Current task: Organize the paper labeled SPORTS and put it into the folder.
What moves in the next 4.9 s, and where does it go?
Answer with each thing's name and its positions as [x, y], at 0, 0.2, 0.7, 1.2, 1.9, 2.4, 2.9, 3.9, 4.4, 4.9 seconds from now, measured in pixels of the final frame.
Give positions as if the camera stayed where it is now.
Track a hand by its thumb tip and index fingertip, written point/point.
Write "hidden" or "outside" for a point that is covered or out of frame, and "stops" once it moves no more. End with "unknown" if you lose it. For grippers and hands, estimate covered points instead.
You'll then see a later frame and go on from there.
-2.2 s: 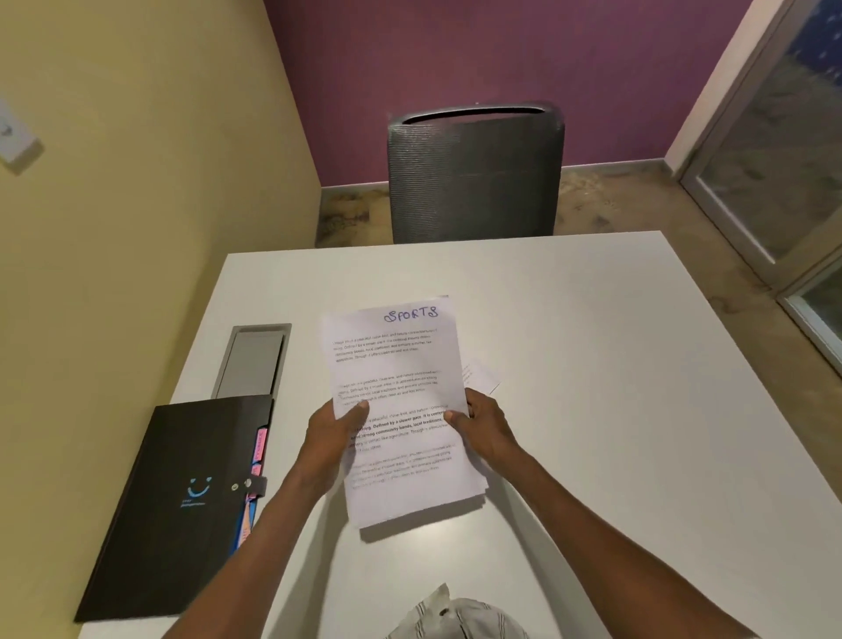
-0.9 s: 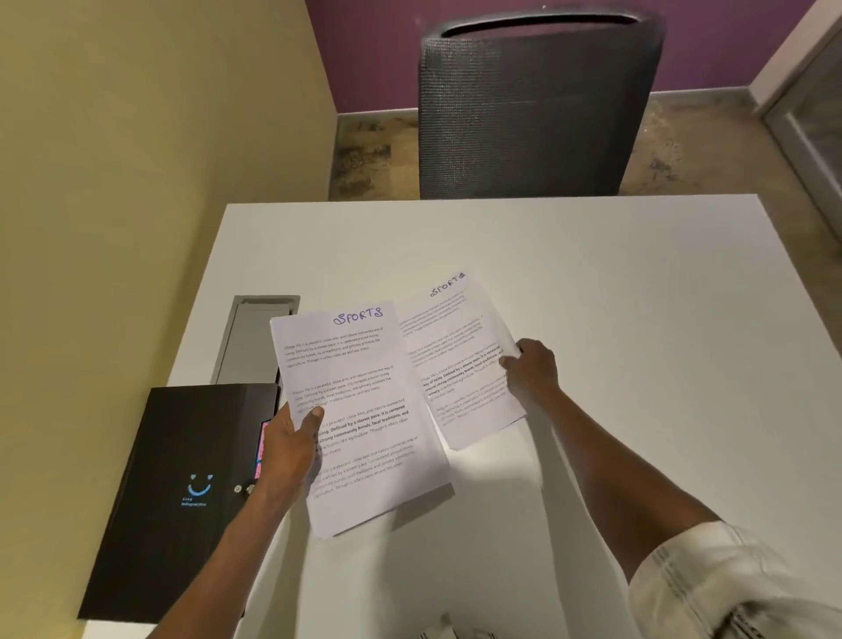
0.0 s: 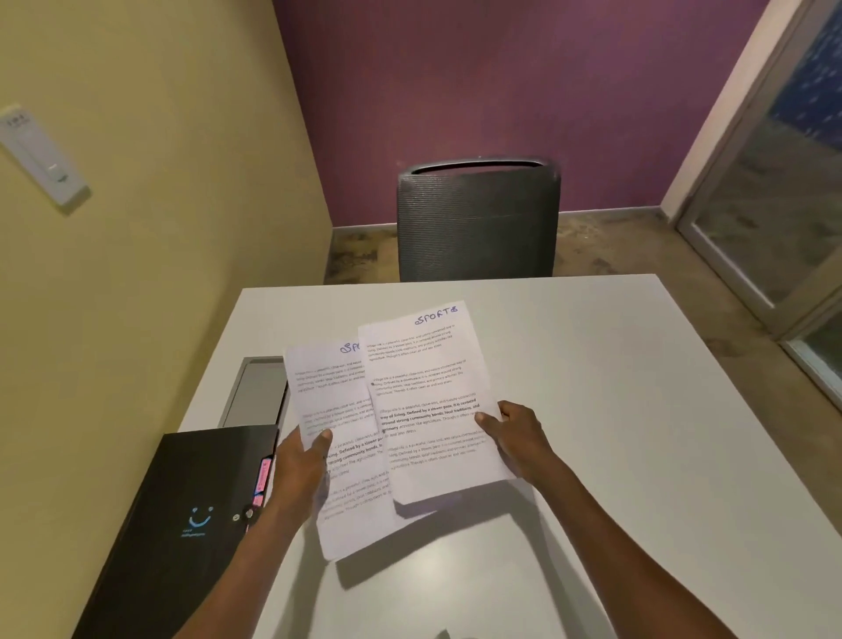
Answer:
white printed sheets labeled SPORTS: [345, 445] [333, 420] [360, 387] hidden hidden hidden hidden hidden hidden hidden
white printed sheets labeled SPORTS: [429, 402] [416, 415] [436, 433] [432, 406] [432, 412] [422, 423] [412, 457] [399, 521] [387, 536] [368, 490]
black expanding folder with smiley face: [182, 531] [182, 531] [182, 531] [182, 531] [182, 531] [182, 531] [182, 531] [182, 531] [186, 532] [285, 529]
left hand: [330, 435]/[334, 424] [349, 433]/[355, 421] [399, 429]/[402, 430] [393, 405]/[399, 401] [402, 419]/[390, 410] [399, 430]/[390, 422] [384, 449]/[383, 440] [230, 538]/[226, 549] [243, 501]/[235, 524] [304, 486]/[303, 507]
right hand: [476, 418]/[480, 423] [467, 425]/[470, 429] [464, 408]/[469, 399] [467, 405]/[474, 388] [466, 412]/[469, 396] [460, 431]/[463, 417] [444, 454]/[453, 434] [426, 527]/[442, 505] [417, 542]/[442, 475] [353, 500]/[381, 486]

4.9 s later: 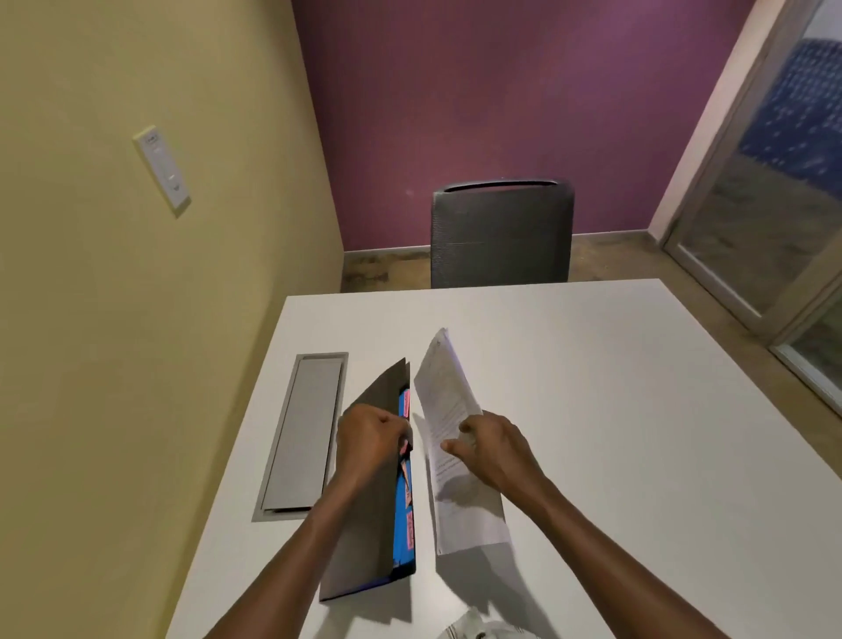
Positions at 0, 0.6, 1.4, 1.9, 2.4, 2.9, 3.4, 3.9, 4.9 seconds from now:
white printed sheets labeled SPORTS: [455, 435] [502, 396] [497, 383] [500, 380] [505, 379] [506, 379] [503, 375] [503, 377] [524, 398]
black expanding folder with smiley face: [375, 481] [463, 469] [463, 461] [455, 456] [463, 453] [464, 453] [462, 450] [458, 440] [463, 432]
left hand: [403, 431]/[406, 446] [478, 398]/[472, 408] [479, 426]/[432, 411] [448, 419]/[425, 424] [442, 431]/[435, 424] [454, 450]/[437, 416] [490, 447]/[447, 444] [474, 459]/[463, 457] [467, 434]/[458, 434]
right hand: [447, 440]/[465, 433] [497, 416]/[499, 435] [496, 403]/[497, 418] [499, 400]/[503, 415] [503, 399]/[505, 409] [507, 399]/[509, 410] [505, 399]/[505, 411] [504, 401]/[505, 408] [512, 419]/[522, 421]

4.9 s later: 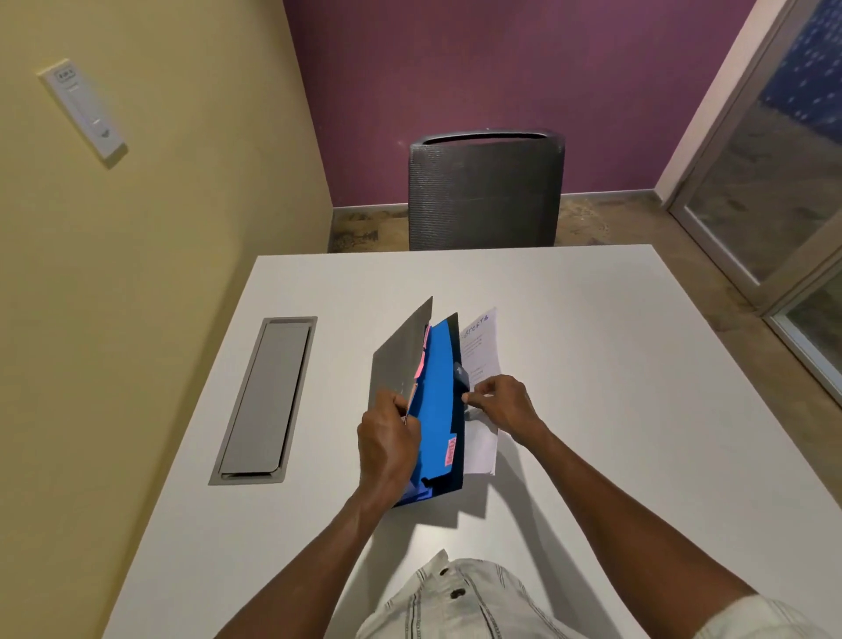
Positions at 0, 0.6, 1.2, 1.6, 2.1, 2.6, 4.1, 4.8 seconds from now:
white printed sheets labeled SPORTS: [482, 373] [555, 322] [476, 360] [442, 371] [422, 387] [420, 444] hidden hidden
black expanding folder with smiley face: [418, 406] [414, 407] [408, 402] [404, 393] [411, 400] [416, 407] [469, 423] [469, 419]
left hand: [414, 411]/[404, 411] [432, 413]/[424, 406] [417, 407]/[407, 397] [402, 401]/[387, 391] [395, 410]/[374, 395] [398, 422]/[372, 407] [492, 441]/[475, 419] [454, 463]/[469, 430]
right hand: [468, 395]/[479, 396] [594, 346]/[581, 327] [512, 369]/[501, 352] [466, 369]/[462, 352] [428, 387]/[426, 393] [416, 418]/[417, 393] [541, 409]/[535, 403] [524, 410]/[526, 415]

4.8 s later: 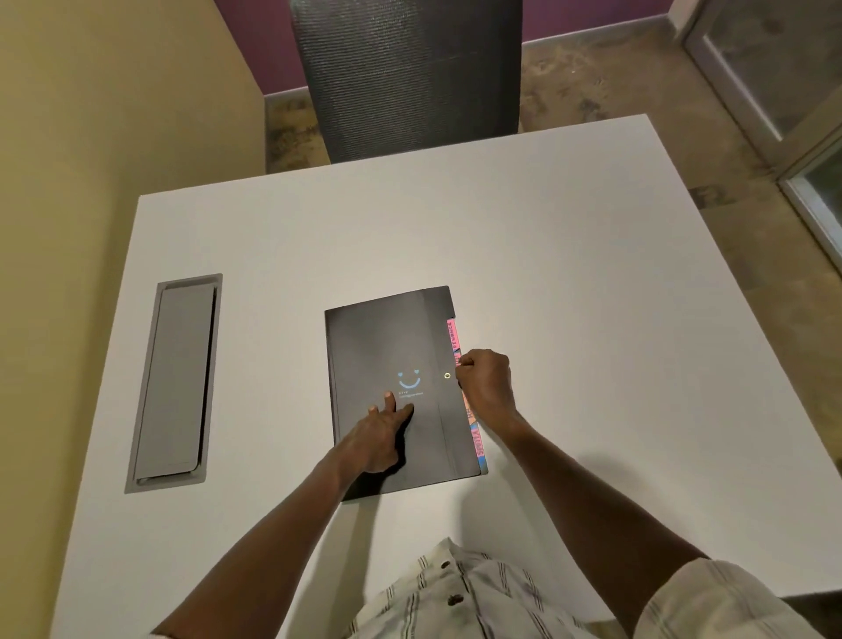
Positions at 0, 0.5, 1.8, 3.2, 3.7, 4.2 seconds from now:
black expanding folder with smiley face: [401, 393] [401, 391] [399, 391] [233, 430] [161, 459] [158, 467]
left hand: [387, 445]/[407, 400] [386, 447]/[403, 399] [344, 402]/[325, 391] [163, 423]/[154, 410] [106, 452]/[101, 445] [128, 465]/[104, 463]
right hand: [467, 374]/[466, 384] [456, 377]/[455, 388] [452, 368]/[476, 352] [281, 412]/[302, 399] [224, 452]/[225, 435] [211, 460]/[212, 447]

